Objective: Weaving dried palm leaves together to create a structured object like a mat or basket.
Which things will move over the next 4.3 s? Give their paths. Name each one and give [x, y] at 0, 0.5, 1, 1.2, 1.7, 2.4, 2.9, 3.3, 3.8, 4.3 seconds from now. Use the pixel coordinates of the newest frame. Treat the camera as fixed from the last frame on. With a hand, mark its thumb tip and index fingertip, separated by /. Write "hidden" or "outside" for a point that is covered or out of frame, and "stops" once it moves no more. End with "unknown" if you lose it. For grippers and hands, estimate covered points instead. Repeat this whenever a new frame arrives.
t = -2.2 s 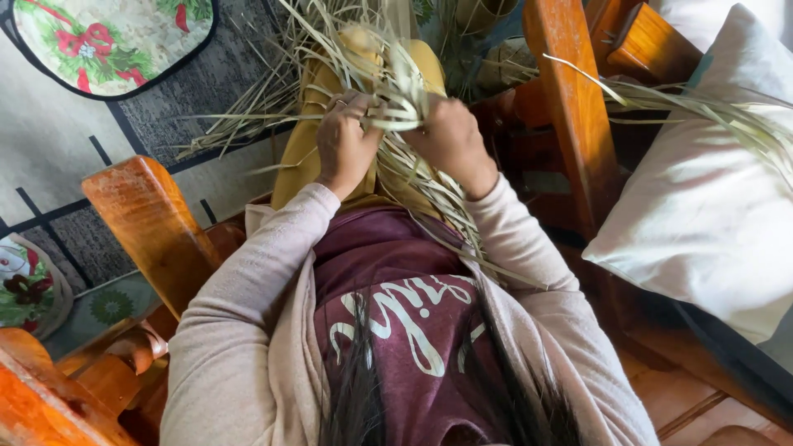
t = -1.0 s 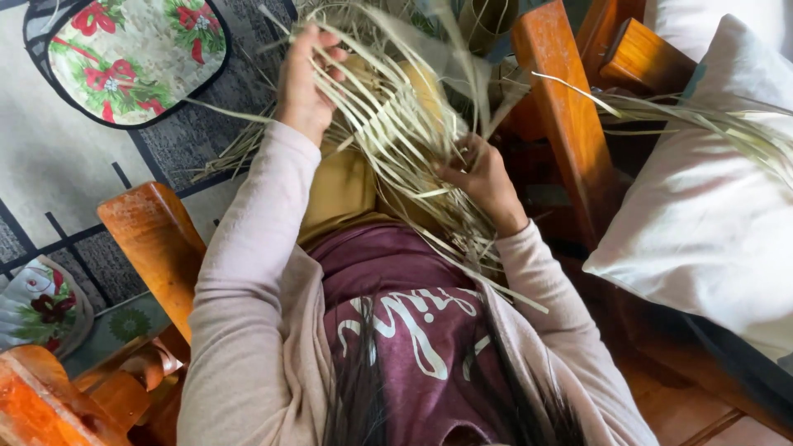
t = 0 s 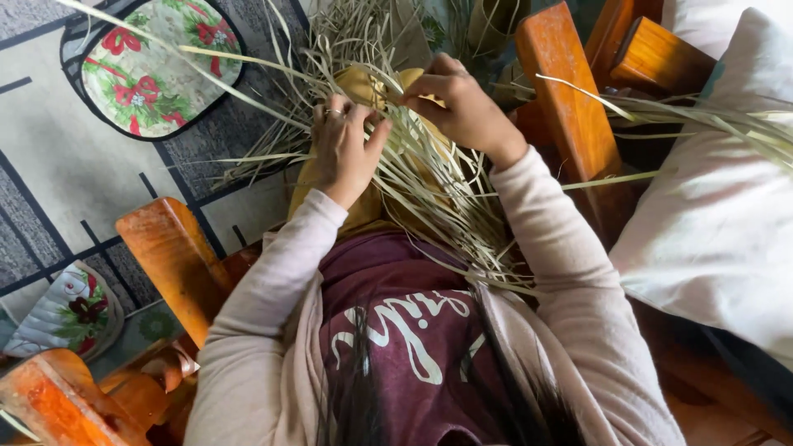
partly woven palm leaf mat: [404, 149] [391, 143] [390, 138] [383, 138] [381, 143] [424, 150] [520, 202] stops
left hand: [389, 119]/[371, 120] [391, 103]/[381, 110] [380, 54]/[378, 69] [347, 6]/[339, 13] [337, 155]/[336, 152] [381, 139]/[378, 123] [406, 141]/[382, 122] [443, 162]/[437, 138] [584, 167]/[597, 157] [718, 126]/[739, 122]
right hand: [407, 107]/[403, 99] [389, 116]/[393, 108] [388, 116]/[397, 112] [392, 111]/[404, 112] [415, 122]/[426, 87] [452, 237]/[474, 178] [568, 246]/[580, 187] outside outside outside

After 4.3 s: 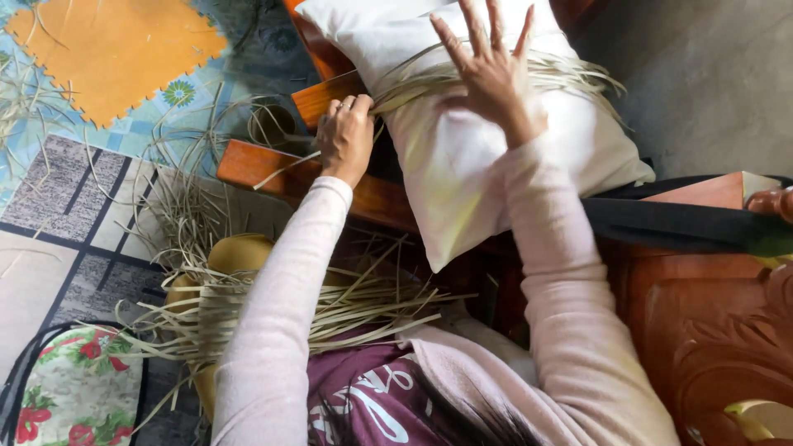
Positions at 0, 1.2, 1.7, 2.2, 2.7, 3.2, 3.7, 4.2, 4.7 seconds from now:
single dried palm leaf strip: hidden hidden [39, 88] [31, 214] [208, 267] [94, 398] [53, 444] outside [80, 397]
left hand: [368, 118]/[372, 107] [405, 119]/[404, 63] [18, 136]/[37, 147] [44, 252]/[76, 251] [213, 383]/[208, 392] [110, 376]/[137, 360] [45, 410]/[69, 381] outside [1, 439]/outside
right hand: [435, 104]/[439, 15] [446, 102]/[430, 38] [482, 75]/[512, 39] [297, 169]/[295, 174] [215, 328]/[210, 334] outside outside [253, 429]/[250, 429] [166, 346]/[166, 344]

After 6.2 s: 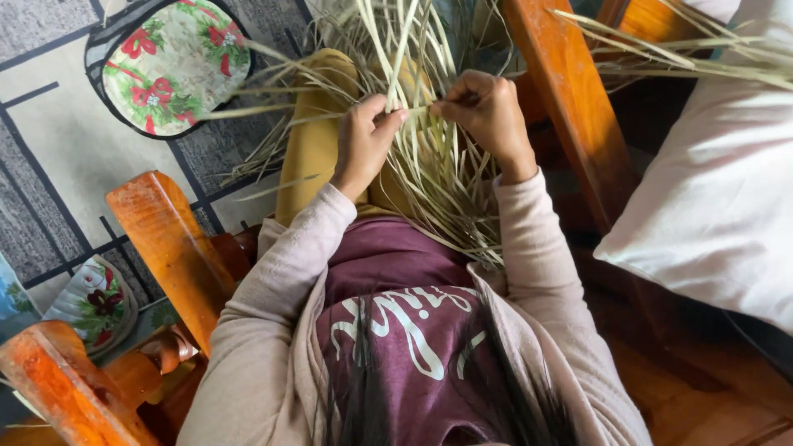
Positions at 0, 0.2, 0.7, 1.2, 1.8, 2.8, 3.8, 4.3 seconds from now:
partly woven palm leaf mat: [424, 149] [426, 151] [424, 149] [432, 145] [425, 142] [422, 128] [420, 127] [413, 128]
single dried palm leaf strip: [316, 115] [324, 113] [319, 120] [324, 119] [323, 112] [325, 105] [305, 96] [313, 100]
left hand: [408, 113]/[401, 122] [408, 118]/[403, 126] [402, 109]/[397, 107] [410, 114]/[404, 114] [416, 104]/[414, 100] [411, 89]/[410, 94] [409, 82]/[400, 91] [393, 88]/[396, 92]
right hand: [429, 110]/[450, 109] [432, 106]/[439, 101] [425, 103]/[433, 102] [431, 106]/[439, 100] [408, 83]/[411, 81] [421, 91]/[423, 90] [404, 67]/[409, 56] [409, 65]/[412, 73]

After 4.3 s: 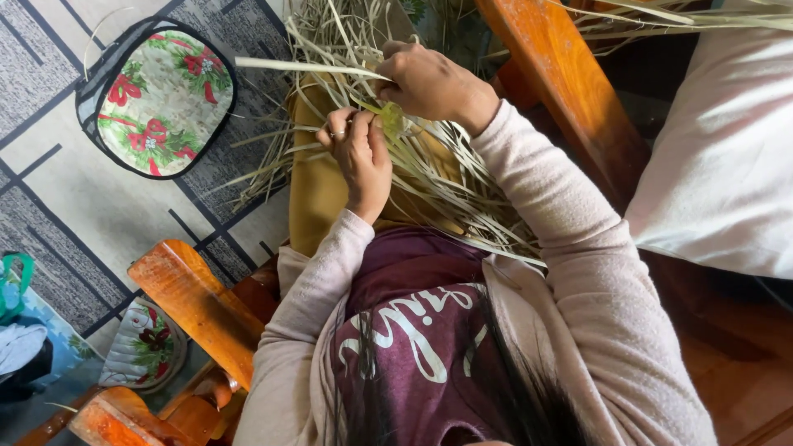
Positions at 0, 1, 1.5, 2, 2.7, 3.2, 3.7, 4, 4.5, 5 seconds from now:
partly woven palm leaf mat: [403, 149] [401, 154] [403, 153] [409, 153] [409, 147] [401, 150] [404, 145] [400, 155] [409, 169] [407, 163]
single dried palm leaf strip: [297, 150] [297, 159] [298, 157] [298, 156] [299, 158] [297, 149] [300, 164] stops
left hand: [373, 121]/[378, 123] [375, 117]/[377, 122] [374, 115]/[372, 117] [403, 116]/[383, 132] [404, 118]/[393, 121] [393, 110]/[391, 109] [393, 108]/[387, 117] [383, 114]/[380, 119] [401, 130]/[398, 128] [405, 124]/[386, 131]
right hand: [386, 91]/[391, 98] [393, 128]/[409, 130] [393, 117]/[411, 112] [397, 113]/[397, 118] [398, 95]/[406, 99] [412, 128]/[410, 130] [427, 99]/[436, 94] [399, 124]/[404, 119] [373, 135]/[403, 143] [398, 91]/[393, 102]

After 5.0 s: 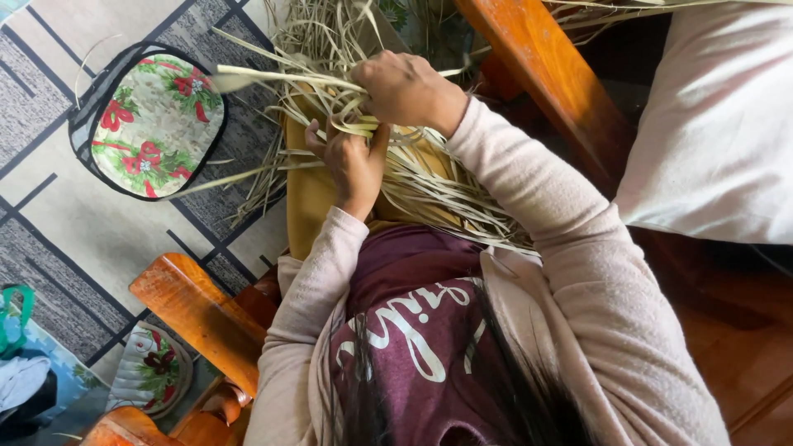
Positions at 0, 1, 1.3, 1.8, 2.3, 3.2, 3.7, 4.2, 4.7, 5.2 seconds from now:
single dried palm leaf strip: [292, 166] [289, 157] [283, 152] [282, 156] [288, 154] [291, 158] [289, 158] hidden hidden hidden
left hand: [391, 120]/[373, 129] [384, 114]/[378, 113] [376, 118]/[373, 111] [378, 116]/[366, 118] [402, 124]/[387, 118] [382, 121]/[377, 121] [383, 118]/[377, 110] [371, 121]/[375, 125] [384, 120]/[378, 127] [386, 122]/[382, 122]
right hand: [382, 90]/[378, 100] [408, 120]/[402, 111] [393, 122]/[402, 116] [407, 119]/[412, 111] [398, 112]/[398, 114] [396, 85]/[378, 95] [398, 118]/[387, 116] [414, 107]/[411, 104] [387, 112]/[387, 100] [385, 105]/[383, 89]

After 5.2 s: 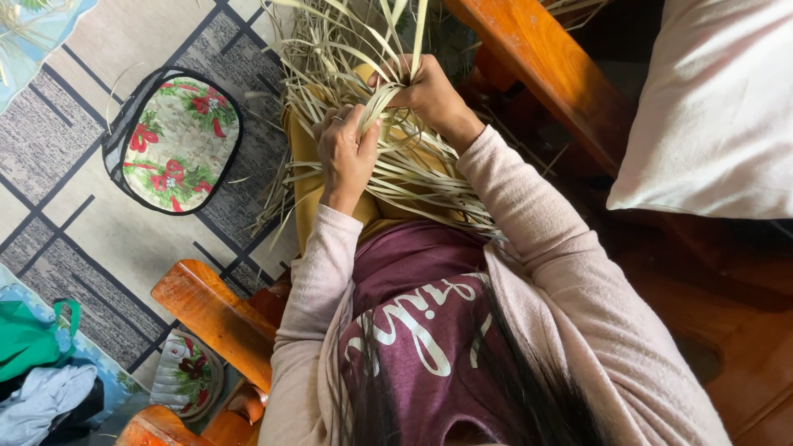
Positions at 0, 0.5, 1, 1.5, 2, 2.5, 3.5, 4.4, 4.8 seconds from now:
partly woven palm leaf mat: [394, 149] [393, 149] [393, 153] [393, 156] [370, 136] [370, 139] [355, 146] [354, 152] [360, 156]
left hand: [376, 118]/[372, 118] [378, 121]/[368, 115] [378, 126]/[376, 121] [391, 128]/[383, 105] [287, 69]/[299, 77] [281, 64]/[288, 70] [230, 95]/[228, 108] [335, 105]/[343, 96] [334, 110]/[337, 117]
right hand: [374, 101]/[370, 85] [370, 108]/[375, 101] [372, 95]/[394, 84] [413, 77]/[405, 63] [406, 140]/[418, 100] [425, 118]/[459, 80] [405, 182]/[407, 138] [351, 102]/[343, 98] [348, 128]/[349, 120]

